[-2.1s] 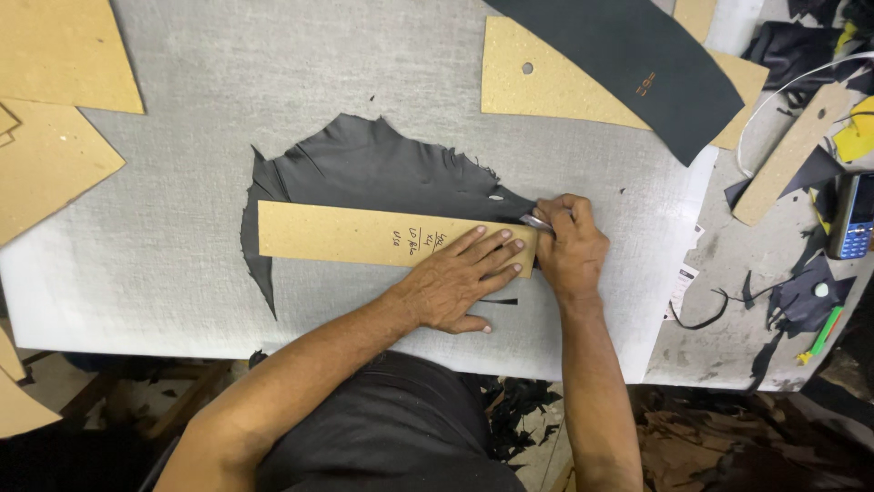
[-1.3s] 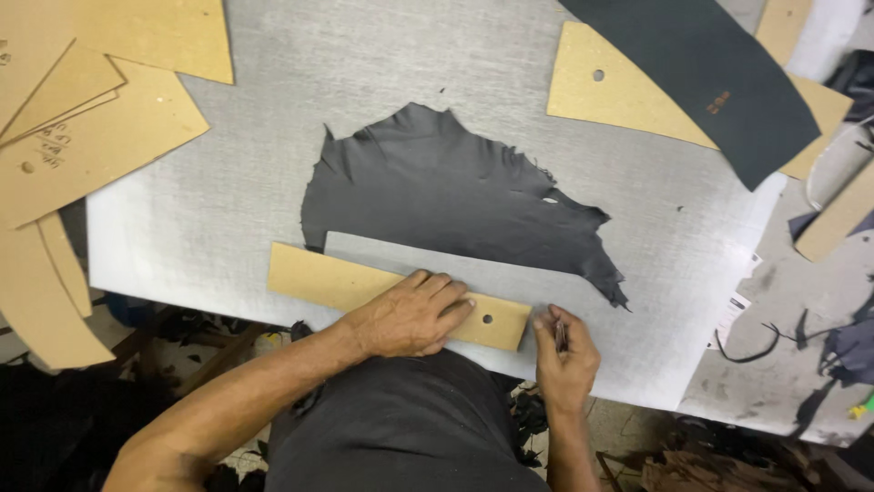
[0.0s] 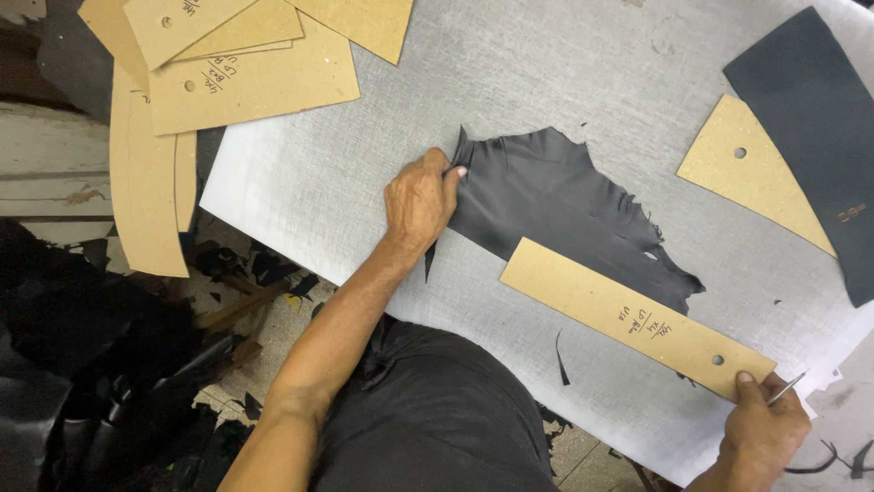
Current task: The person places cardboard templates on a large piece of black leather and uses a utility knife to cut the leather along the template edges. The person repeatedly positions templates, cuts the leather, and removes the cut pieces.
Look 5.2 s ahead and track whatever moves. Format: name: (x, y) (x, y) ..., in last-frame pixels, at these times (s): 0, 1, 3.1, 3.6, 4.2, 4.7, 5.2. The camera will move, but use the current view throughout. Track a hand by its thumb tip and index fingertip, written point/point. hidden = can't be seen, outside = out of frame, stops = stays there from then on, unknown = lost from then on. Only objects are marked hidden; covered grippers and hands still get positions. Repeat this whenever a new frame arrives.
long straight cardboard template: (635, 321) (760, 233) stops
metal utility knife: (785, 390) (814, 302) stops
small ragged black leather piece: (553, 205) (554, 215) hidden (526, 209) (538, 215) (543, 218) (566, 190)
cardboard template with curved notch: (259, 48) (259, 48) (259, 48) (301, 98) (344, 150) (345, 140) (408, 340)
short brown cardboard template: (253, 27) (253, 27) (253, 27) (279, 72) (305, 116) (305, 78) (280, 130)
wide pale cardboard template: (184, 21) (184, 21) outside outside (226, 72) stops
left hand: (462, 169)/(444, 176) (435, 182)/(443, 173) (254, 61)/outside outside (288, 144)/(294, 141) (299, 138)/(284, 102) (423, 325)/(441, 308)
right hand: (744, 378)/(759, 374) (715, 268)/(777, 255) unknown

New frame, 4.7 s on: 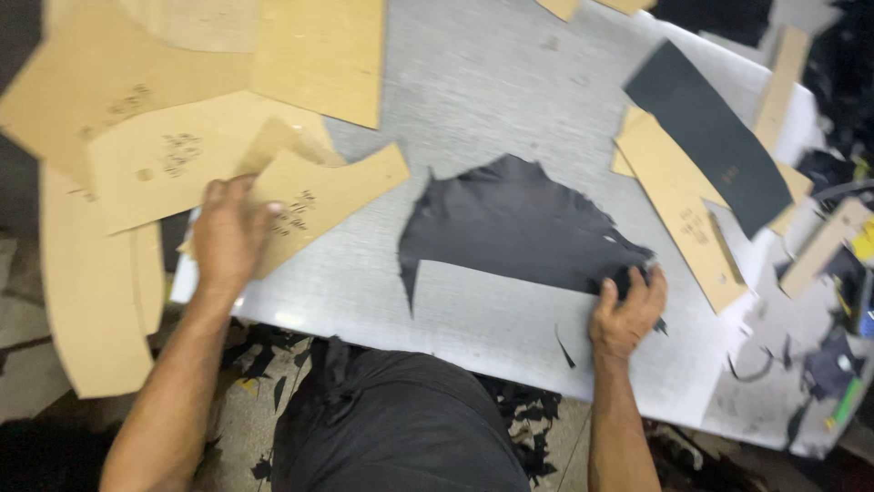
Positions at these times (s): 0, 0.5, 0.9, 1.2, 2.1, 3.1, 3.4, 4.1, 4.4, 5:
metal utility knife: (724, 246) (724, 246) (724, 246) (724, 246) (724, 246) (724, 246) (706, 238) (453, 218) (443, 218) (496, 291)
small ragged black leather piece: (519, 230) (507, 187) stops
cardboard template with curved notch: (321, 198) (432, 372) (522, 256) (519, 247) (515, 240) (518, 243) stops
short brown cardboard template: (270, 148) (257, 202) stops
left hand: (271, 205)/(251, 173) (450, 350)/(459, 331) (423, 257)/(419, 233) (415, 260)/(411, 231) (413, 261)/(416, 246) (407, 264)/(404, 244) (490, 325)/(493, 303) (512, 304)/(484, 248) (509, 304)/(490, 256) (491, 303)/(484, 256)
right hand: (607, 277)/(636, 265) (509, 347)/(498, 325) (579, 271)/(599, 250) (572, 260)/(600, 241) (576, 275)/(601, 252) (575, 286)/(581, 269) (717, 249)/(717, 234) (486, 227)/(463, 211) (474, 226)/(450, 208) (494, 301)/(491, 277)

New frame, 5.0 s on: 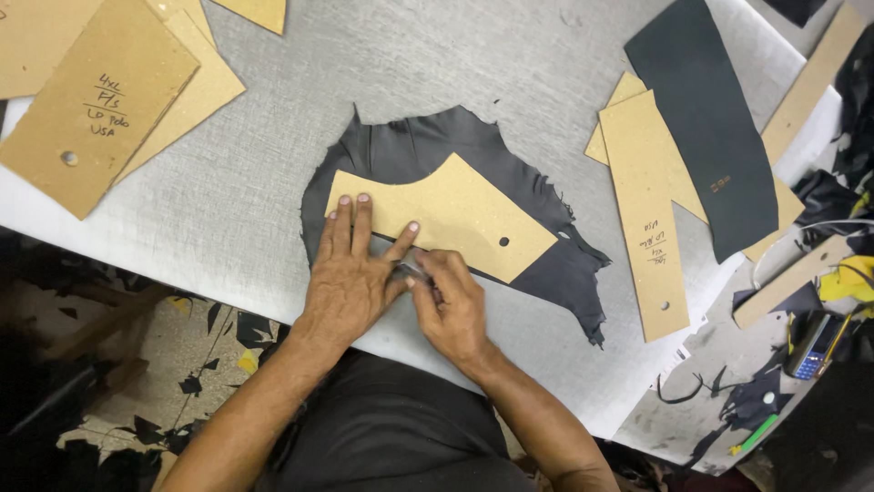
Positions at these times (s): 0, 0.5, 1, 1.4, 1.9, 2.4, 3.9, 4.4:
metal utility knife: (414, 272) (520, 251) (531, 267) (384, 188) (400, 186) (551, 74) (544, 260) (468, 323)
left hand: (413, 280)/(415, 225) (416, 279)/(418, 221) (381, 246)/(392, 208) (417, 286)/(419, 226) (420, 283)/(426, 229) (405, 258)/(421, 217) (457, 259)/(533, 237) (456, 228)/(464, 229)
right hand: (414, 280)/(416, 252) (513, 255)/(523, 235) (520, 271)/(541, 248) (425, 215)/(404, 183) (439, 222)/(415, 181) (555, 101)/(525, 96) (528, 279)/(546, 261) (456, 336)/(475, 314)

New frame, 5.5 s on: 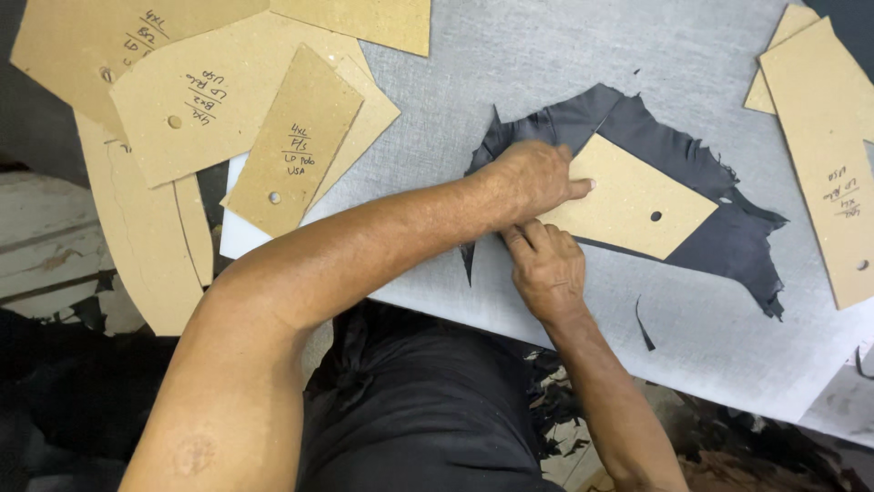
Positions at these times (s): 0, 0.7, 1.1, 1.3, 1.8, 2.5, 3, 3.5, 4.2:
long straight cardboard template: (829, 164) (829, 164) (829, 164) (829, 164) (829, 164) (812, 176) outside (219, 42) (219, 42)
metal utility knife: hidden (477, 219) (667, 269) (711, 276) (686, 189) (796, 352) (801, 328) (612, 302) (523, 426)
small ragged black leather piece: (635, 130) (635, 130) (635, 130) (635, 130) (672, 201) (760, 327) (757, 300) (655, 285) hidden
cardboard template with curved notch: (615, 194) (615, 194) (615, 194) (610, 200) (644, 222) outside stops
cut black leather panel: hidden hidden hidden hidden (630, 148) outside stops
pointed black leather offcut: hidden hidden hidden hidden hidden (511, 131) (511, 131) (551, 127) (565, 306)
left hand: (532, 196)/(590, 183) (496, 183)/(562, 179) (492, 190)/(553, 182) (526, 227)/(538, 154) (484, 198)/(556, 167) (773, 184)/(833, 148) (516, 27)/outside (551, 169)/(552, 89) (552, 177)/(564, 113)
right hand: (519, 243)/(503, 224) (494, 236)/(483, 210) (684, 287)/(670, 263) (703, 279)/(735, 258) (695, 199)/(704, 196) (781, 347)/(782, 362) (779, 318)/(783, 338) (611, 309)/(619, 310) (515, 419)/(516, 421)

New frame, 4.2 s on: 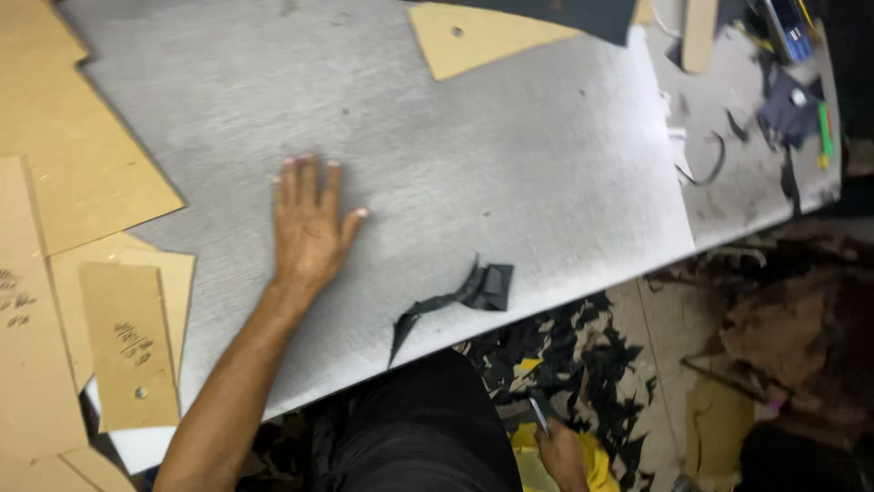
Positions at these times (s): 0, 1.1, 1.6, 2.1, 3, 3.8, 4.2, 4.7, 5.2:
metal utility knife: (539, 417) (506, 415) (511, 400) (515, 382) hidden (611, 174) (652, 152) (652, 132) (650, 143)
large black leather hide: hidden hidden hidden (458, 348) (551, 278) (343, 236) (387, 234) (382, 240) (422, 232)
left hand: (368, 214)/(339, 167) (465, 345)/(478, 311) unknown
right hand: (527, 416)/(532, 417) (497, 409)/(497, 405) (468, 321)/(459, 327) (506, 378)/(507, 372) (853, 232)/(856, 225) (590, 183)/(604, 177) (636, 176)/(653, 175) (634, 144)/(652, 145) (633, 147)/(647, 142)

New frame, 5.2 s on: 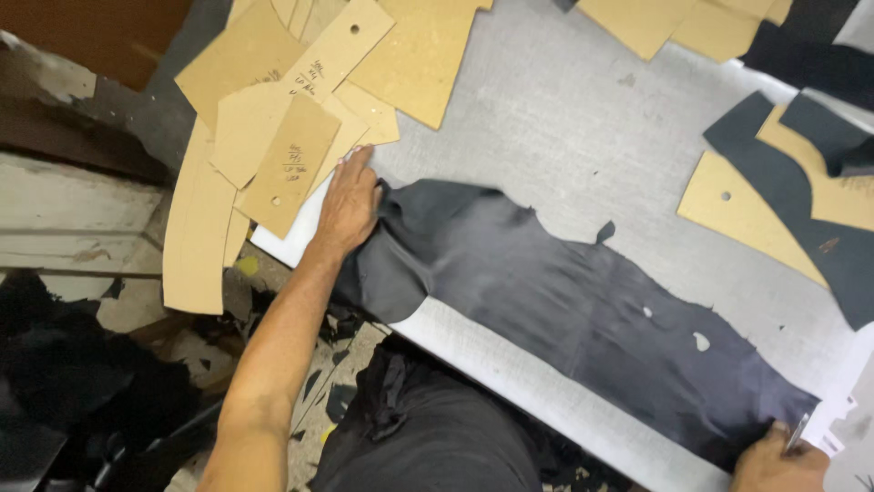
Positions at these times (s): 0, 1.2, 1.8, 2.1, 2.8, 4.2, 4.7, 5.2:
metal utility knife: (798, 432) (759, 427) (796, 442) (854, 450) stops
large black leather hide: (546, 301) (492, 277) (520, 284) (512, 274) stops
long curved cardboard template: (236, 235) (236, 235) (236, 235) (236, 235) (236, 235) (159, 171) (35, 182) (342, 194)
left hand: (381, 185)/(372, 165) (430, 250)/(397, 203) (748, 482)/(775, 431) (723, 481)/(752, 432) (439, 211)/(430, 159) (170, 180)/(189, 163) outside (281, 235)/(278, 230)
right hand: (775, 419)/(793, 427) (735, 412)/(758, 415) (768, 426)/(788, 430) (744, 395)/(753, 378) (576, 315)/(631, 291) (467, 250)/(507, 213) (458, 247)/(498, 209) (527, 321)/(574, 288)

